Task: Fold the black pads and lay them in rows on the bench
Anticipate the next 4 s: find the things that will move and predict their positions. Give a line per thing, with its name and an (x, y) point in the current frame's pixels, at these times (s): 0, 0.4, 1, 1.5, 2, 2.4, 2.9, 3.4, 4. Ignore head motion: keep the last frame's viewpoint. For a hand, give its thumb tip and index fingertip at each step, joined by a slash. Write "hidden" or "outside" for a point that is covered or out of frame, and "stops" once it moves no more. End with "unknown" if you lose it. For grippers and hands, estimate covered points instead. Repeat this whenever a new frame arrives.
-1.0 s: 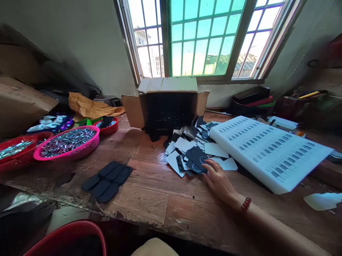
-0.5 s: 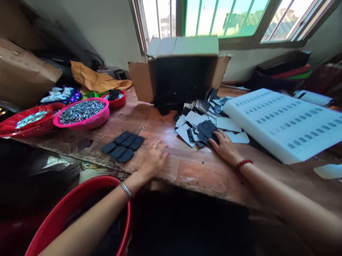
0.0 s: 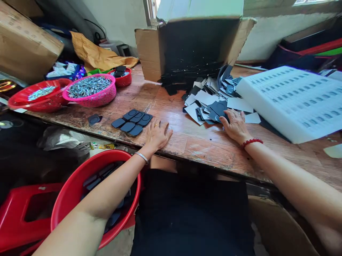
pile of black and white pad sheets: (213, 104) (213, 104) (213, 104) (213, 104) (213, 104) (213, 104) (213, 104) (213, 105) (216, 94)
left hand: (171, 130)/(168, 122) (171, 130)/(168, 123) (170, 130)/(168, 123) (169, 129)/(166, 122) (168, 129)/(166, 122) (168, 129)/(165, 121) (168, 130)/(166, 122) (189, 126)/(190, 111) (207, 116)/(202, 102)
right hand: (221, 117)/(221, 112) (220, 118)/(221, 113) (231, 111)/(228, 108) (230, 110)/(232, 107) (224, 112)/(229, 107) (221, 119)/(227, 106) (215, 121)/(221, 108) (222, 112)/(224, 106) (209, 111)/(214, 101)

